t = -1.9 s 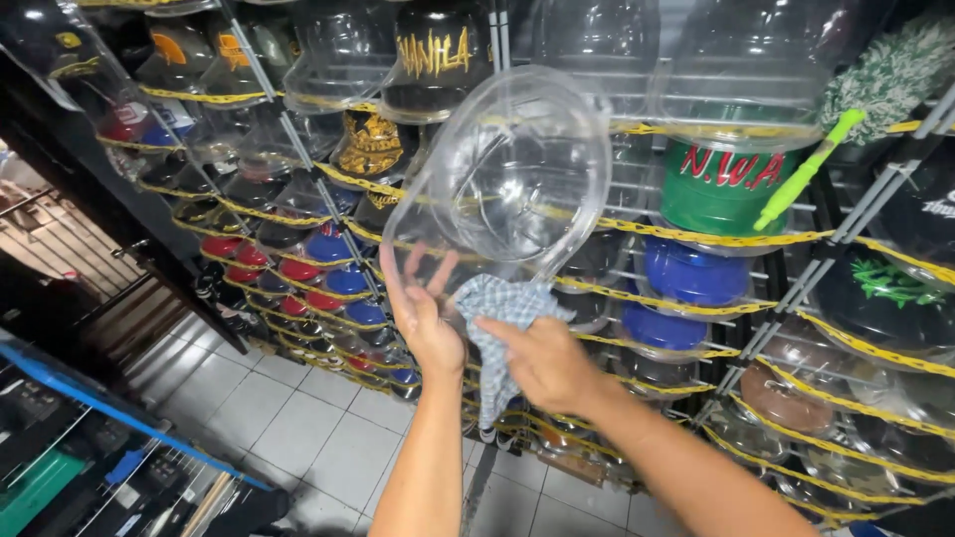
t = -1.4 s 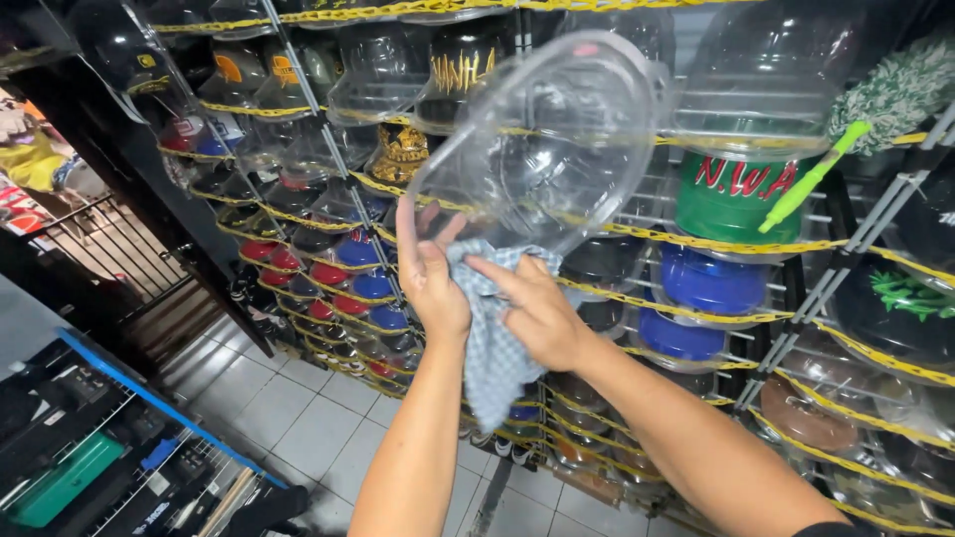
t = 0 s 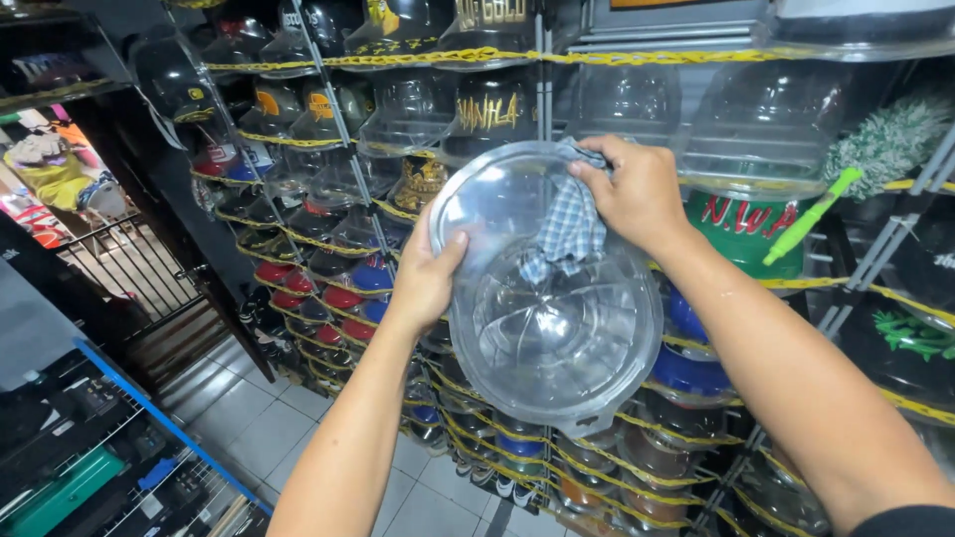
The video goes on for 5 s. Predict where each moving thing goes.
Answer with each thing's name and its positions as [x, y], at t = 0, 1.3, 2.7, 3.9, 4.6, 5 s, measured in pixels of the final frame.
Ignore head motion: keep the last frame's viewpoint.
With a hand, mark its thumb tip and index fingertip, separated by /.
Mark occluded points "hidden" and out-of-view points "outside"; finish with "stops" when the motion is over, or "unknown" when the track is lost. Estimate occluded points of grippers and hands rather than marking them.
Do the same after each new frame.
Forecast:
clear plastic cap case: [548, 283] [514, 240] [514, 224] [489, 310] [487, 353] [500, 395]
blue checkered cloth: [570, 221] [553, 337] [550, 339] [558, 360] [585, 381] [596, 394]
left hand: [470, 236]/[452, 190] [452, 188]/[449, 146] [453, 287]/[475, 279] [476, 346]/[488, 359] [420, 305]/[432, 291] [477, 306]/[493, 283]
right hand: [580, 167]/[579, 148] [574, 310]/[582, 301] [561, 300]/[573, 273] [564, 292]/[555, 286] [574, 339]/[569, 322] [579, 350]/[571, 334]

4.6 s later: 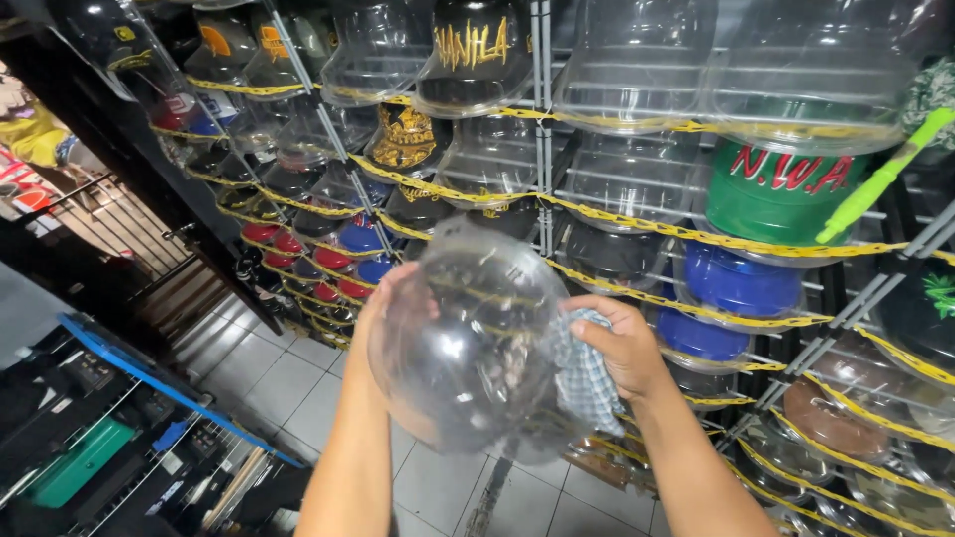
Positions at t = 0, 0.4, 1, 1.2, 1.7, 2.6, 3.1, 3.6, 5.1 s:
clear plastic cap case: [477, 340] [490, 398] [504, 421] [497, 402] [466, 394] [472, 434] [477, 405] [466, 385] [450, 246]
blue checkered cloth: [586, 373] [598, 386] [617, 384] [616, 371] [590, 326] [590, 400] [597, 437] [606, 410] [551, 361]
left hand: [400, 287]/[415, 268] [458, 305]/[477, 273] [517, 326]/[562, 320] [511, 301]/[553, 309] [484, 287]/[507, 297] [521, 338]/[533, 338] [503, 304]/[518, 303] [456, 274]/[470, 265] [359, 279]/[363, 286]
right hand: [573, 326]/[568, 305] [579, 338]/[571, 318] [585, 345]/[575, 328] [581, 328]/[572, 307] [638, 331]/[611, 261] [556, 333]/[559, 290] [588, 367]/[600, 323] [605, 366]/[610, 325] [604, 294]/[625, 274]

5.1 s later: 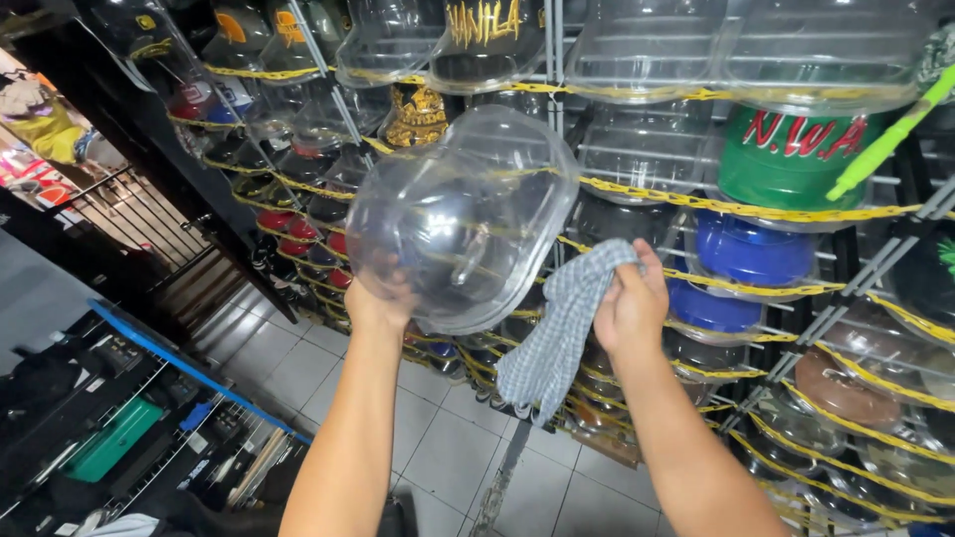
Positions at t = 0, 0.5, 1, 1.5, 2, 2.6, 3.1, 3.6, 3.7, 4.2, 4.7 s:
clear plastic cap case: [463, 221] [480, 259] [487, 256] [498, 288] [504, 327] [510, 331] [522, 303] [513, 266] [519, 259] [556, 225] [527, 219]
blue checkered cloth: [561, 328] [589, 270] [564, 297] [590, 316] [604, 346] [605, 354] [605, 360] [575, 385] [576, 380] [596, 364] [618, 369]
left hand: [376, 253]/[381, 260] [400, 276]/[420, 257] [423, 288]/[434, 287] [453, 323]/[468, 317] [480, 354]/[488, 353] [473, 344]/[477, 354] [432, 333]/[461, 314] [485, 331]/[469, 326] [483, 321]/[468, 317] [488, 306]/[475, 292] [534, 334]/[519, 310]
right hand: [612, 262]/[633, 243] [606, 218]/[606, 205] [590, 210]/[584, 198] [603, 224]/[589, 213] [606, 252]/[595, 243] [616, 271]/[616, 256] [605, 296]/[614, 279] [593, 313]/[601, 298] [595, 317]/[603, 304] [624, 311]/[640, 293] [623, 301]/[624, 274]

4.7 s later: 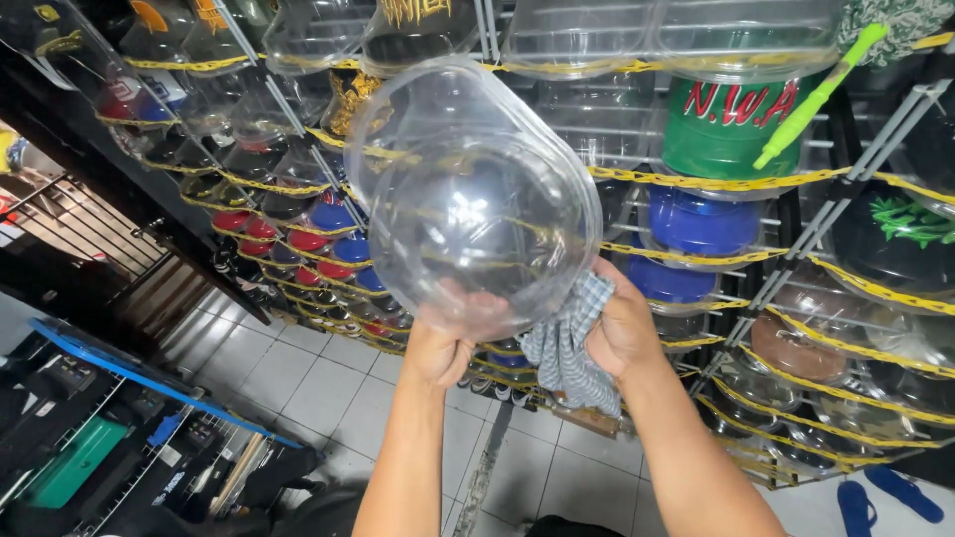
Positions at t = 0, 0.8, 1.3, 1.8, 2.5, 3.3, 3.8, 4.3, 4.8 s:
clear plastic cap case: [473, 201] [476, 217] [479, 178] [518, 16] outside outside outside outside outside
blue checkered cloth: [573, 346] [565, 338] [546, 316] [614, 209] outside outside outside outside outside
left hand: [489, 318]/[472, 295] [523, 313]/[506, 296] [526, 262]/[506, 249] [482, 103]/[513, 100] outside outside outside outside outside
right hand: [573, 279]/[575, 251] [566, 280]/[576, 265] [554, 249]/[560, 241] [654, 71]/[667, 51] outside outside outside outside outside

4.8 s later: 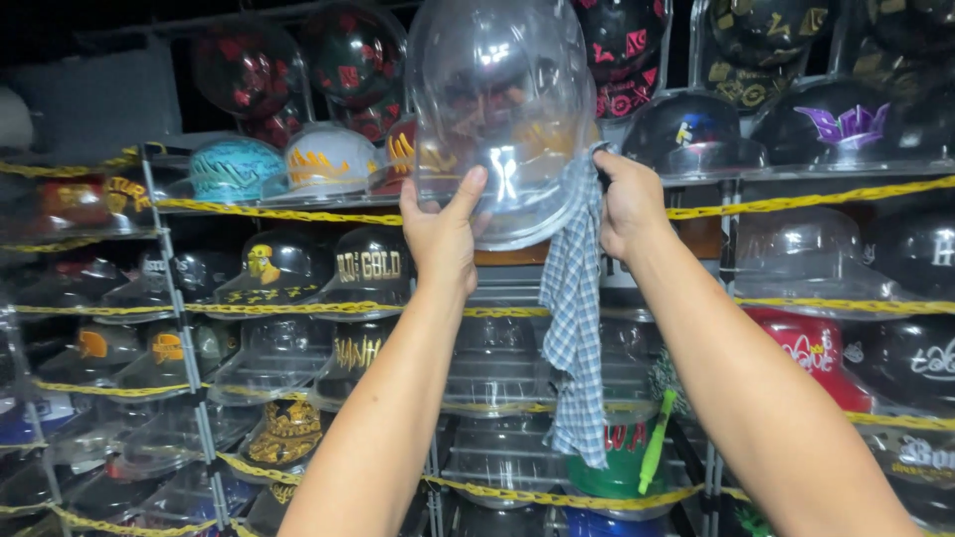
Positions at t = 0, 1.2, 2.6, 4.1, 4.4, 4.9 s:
clear plastic cap case: [500, 119] [467, 111] [534, 119] [732, 167] [772, 173] [841, 179]
blue checkered cloth: [575, 313] [563, 294] [618, 335] [879, 375] [920, 398] [916, 489]
left hand: [483, 169]/[409, 184] [443, 163]/[384, 190] [481, 163]/[483, 178] [650, 213]/[641, 234] [676, 235]/[665, 233] [777, 256]/[700, 250]
right hand: [590, 153]/[584, 150] [548, 141]/[549, 130] [607, 158]/[607, 140] [897, 148]/[893, 142] [953, 164]/[947, 162] outside

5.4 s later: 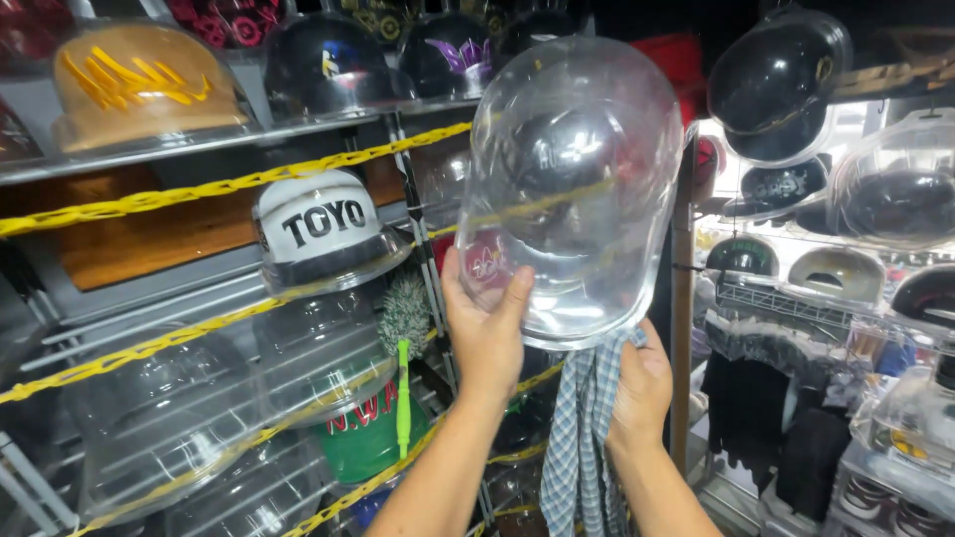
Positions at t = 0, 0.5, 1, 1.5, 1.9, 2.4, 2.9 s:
clear plastic cap case: [571, 194] [608, 288] [627, 364] [610, 427] [557, 477] [520, 481] [504, 439]
blue checkered cloth: [585, 436] [632, 523] outside outside outside outside outside
left hand: [526, 276]/[457, 250] [577, 376]/[534, 351] [599, 436]/[543, 405] [603, 527]/[543, 485] [477, 536]/[492, 504] outside/[467, 515] [443, 515]/[439, 489]
right hand: [607, 332]/[614, 304] [663, 409]/[666, 383] [676, 485]/[679, 451] [717, 527]/[699, 503] outside/[657, 523] [642, 523]/[620, 497] [655, 510]/[653, 447]

